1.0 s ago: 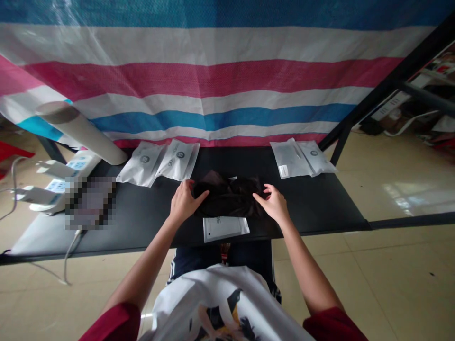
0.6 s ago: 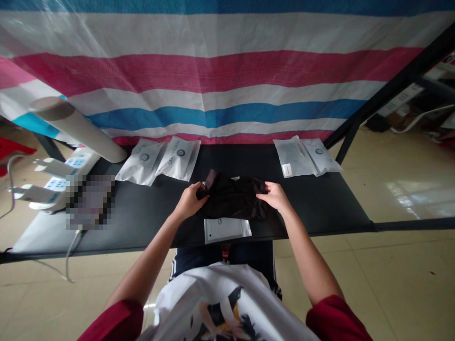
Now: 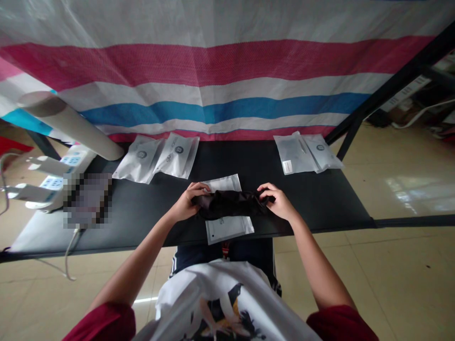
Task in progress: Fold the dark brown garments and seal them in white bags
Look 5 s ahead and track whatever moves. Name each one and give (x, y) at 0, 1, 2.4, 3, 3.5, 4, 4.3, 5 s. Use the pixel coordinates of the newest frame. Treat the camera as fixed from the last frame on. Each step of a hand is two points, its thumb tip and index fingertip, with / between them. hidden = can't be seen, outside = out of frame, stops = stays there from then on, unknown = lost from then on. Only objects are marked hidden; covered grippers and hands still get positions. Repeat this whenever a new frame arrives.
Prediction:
dark brown garment: (231, 204) (234, 200) (231, 181) (233, 183) (246, 191) (230, 211) (233, 204) hidden
white zip bag with logo: (227, 216) (222, 211) (229, 211) (222, 212) (202, 206) (210, 193) (216, 194) (221, 193)
left hand: (199, 206)/(211, 201) (226, 245)/(242, 232) (228, 200)/(221, 184) (236, 231)/(237, 211) (228, 212)/(219, 215) (218, 199)/(219, 205) (230, 204)/(228, 211) (244, 219)/(239, 205)
right hand: (266, 201)/(260, 203) (236, 175)/(230, 175) (233, 192)/(231, 181) (234, 182)/(233, 167) (250, 193)/(246, 186) (234, 207)/(228, 198) (228, 191)/(230, 186) (245, 191)/(241, 189)

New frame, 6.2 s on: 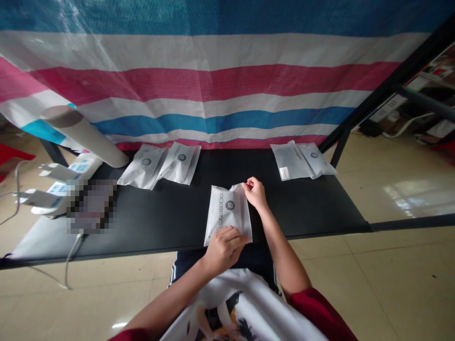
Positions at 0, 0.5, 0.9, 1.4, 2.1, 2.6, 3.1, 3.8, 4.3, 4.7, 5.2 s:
white zip bag with logo: (228, 213) (233, 214) (255, 206) (307, 154) stops
white zip bag with logo: (181, 163) (181, 163) (181, 163) (181, 163) (208, 195) (215, 213) (218, 199) (221, 200) (223, 205) (225, 207) (223, 215)
dark brown garment: hidden hidden hidden hidden hidden hidden hidden hidden (243, 198) (262, 199) (227, 200)
left hand: (245, 241)/(251, 242) (217, 219)/(212, 207) (229, 224)/(229, 210) (202, 196)/(197, 182) (212, 192)/(208, 180) (224, 181)/(223, 183) (228, 171)/(229, 173) (219, 199)/(216, 180) (222, 206)/(222, 185) (231, 211)/(234, 193) (210, 205)/(202, 187)
right hand: (243, 183)/(248, 186) (251, 205)/(253, 196) (267, 207)/(271, 206) (312, 159)/(317, 158) (269, 183)/(268, 183) (223, 184)/(227, 191) (235, 221)/(236, 231) (240, 203)/(236, 203) (232, 202)/(234, 198) (262, 196)/(261, 194) (250, 196)/(251, 200)

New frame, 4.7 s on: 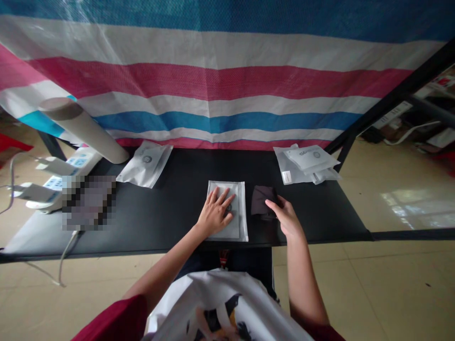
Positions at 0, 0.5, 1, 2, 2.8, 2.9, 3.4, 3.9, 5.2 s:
white zip bag with logo: (227, 211) (232, 225) stops
dark brown garment: (264, 203) (228, 202) (228, 193) (227, 205) (212, 196) (213, 196) (215, 196) (215, 198) (226, 196)
left hand: (232, 213)/(235, 196) (211, 206)/(203, 188) (208, 202)/(207, 186) (192, 204)/(195, 198) (163, 204)/(156, 202) (183, 206)/(175, 199) (201, 215)/(193, 193) (186, 208)/(184, 196) (208, 191)/(206, 192)
right hand: (264, 201)/(263, 197) (252, 199)/(253, 204) unknown

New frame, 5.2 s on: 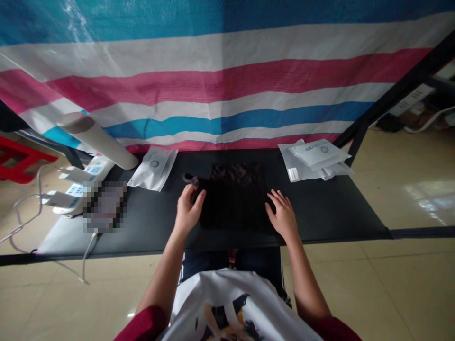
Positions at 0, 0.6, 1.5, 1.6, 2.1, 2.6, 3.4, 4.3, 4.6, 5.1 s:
white zip bag with logo: (234, 225) (234, 225) (234, 225) (234, 225) (234, 225) (234, 225) (234, 225) (240, 218) (242, 222) (242, 222)
dark brown garment: (231, 196) (238, 199) (237, 189) (236, 189) (235, 189) (236, 190) (239, 200) (239, 210) (239, 212) (238, 199)
left hand: (213, 192)/(211, 193) (217, 229)/(221, 213) (213, 191)/(211, 185) (212, 190)/(208, 183) (215, 193)/(212, 188) (212, 191)/(210, 185) (208, 199)/(211, 204) (233, 254)/(249, 239) (233, 245)/(245, 225) (236, 203)/(229, 193)
right hand: (267, 204)/(266, 194) (259, 232)/(259, 215) (263, 189)/(263, 189) (262, 188)/(263, 186) (255, 192)/(258, 180) (256, 185)/(258, 175) (266, 193)/(265, 197) (239, 186)/(238, 178) (239, 186)/(238, 181) (247, 195)/(244, 189)

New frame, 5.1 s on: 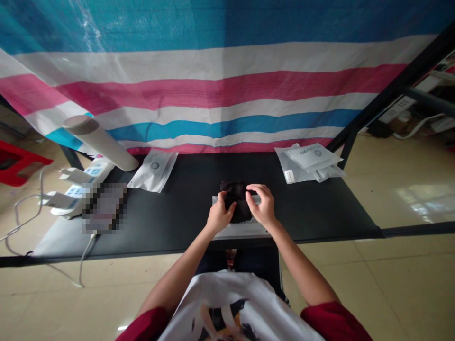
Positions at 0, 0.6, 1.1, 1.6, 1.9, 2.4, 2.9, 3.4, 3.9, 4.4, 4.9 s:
white zip bag with logo: (241, 224) (240, 222) (229, 222) (206, 207) (210, 205) (219, 199) (219, 205) (223, 207) (223, 207) (228, 214) (261, 234)
dark brown garment: (236, 201) (233, 194) (237, 195) (244, 201) (244, 205) (237, 202) hidden hidden hidden hidden hidden
left hand: (234, 204)/(228, 195) (230, 214)/(223, 198) (232, 243)/(233, 220) (228, 219)/(217, 208) (222, 217)/(221, 217) (227, 212)/(230, 213) (234, 214)/(234, 218) (243, 216)/(238, 214) (241, 227)/(243, 226) (246, 239)/(252, 241) (259, 259)/(257, 243)
right hand: (245, 196)/(242, 190) (234, 203)/(229, 192) (240, 200)/(237, 189) (246, 207)/(246, 196) (246, 204)/(243, 204) (231, 203)/(232, 200) (232, 197)/(233, 202) (234, 198)/(231, 201) (246, 224)/(250, 218) (245, 216)/(255, 213) (283, 216)/(283, 216)

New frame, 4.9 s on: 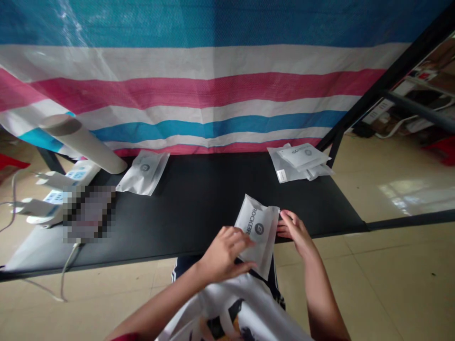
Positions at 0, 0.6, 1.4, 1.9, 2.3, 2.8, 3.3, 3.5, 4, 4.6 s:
white zip bag with logo: (256, 234) (321, 216) (341, 202) stops
white zip bag with logo: (144, 172) (144, 172) (219, 229) (217, 216) (216, 207) (218, 208) (223, 209) stops
dark brown garment: hidden hidden hidden hidden hidden hidden (246, 201) (258, 201) (231, 205) (228, 205)
left hand: (254, 259)/(251, 243) (164, 170)/(156, 162) (231, 205)/(226, 201) (222, 182)/(223, 184) (226, 175)/(226, 174) (218, 201)/(212, 186) (225, 204)/(219, 188) (230, 205)/(226, 192) (210, 205)/(199, 190) (200, 194)/(200, 190)
right hand: (277, 214)/(277, 215) (336, 215)/(333, 215) (238, 195)/(237, 199) (232, 206)/(232, 215) (237, 225)/(236, 219) (227, 205)/(227, 204) (242, 198)/(241, 195) (258, 194)/(257, 193) (245, 197)/(243, 198) (258, 192)/(252, 196)

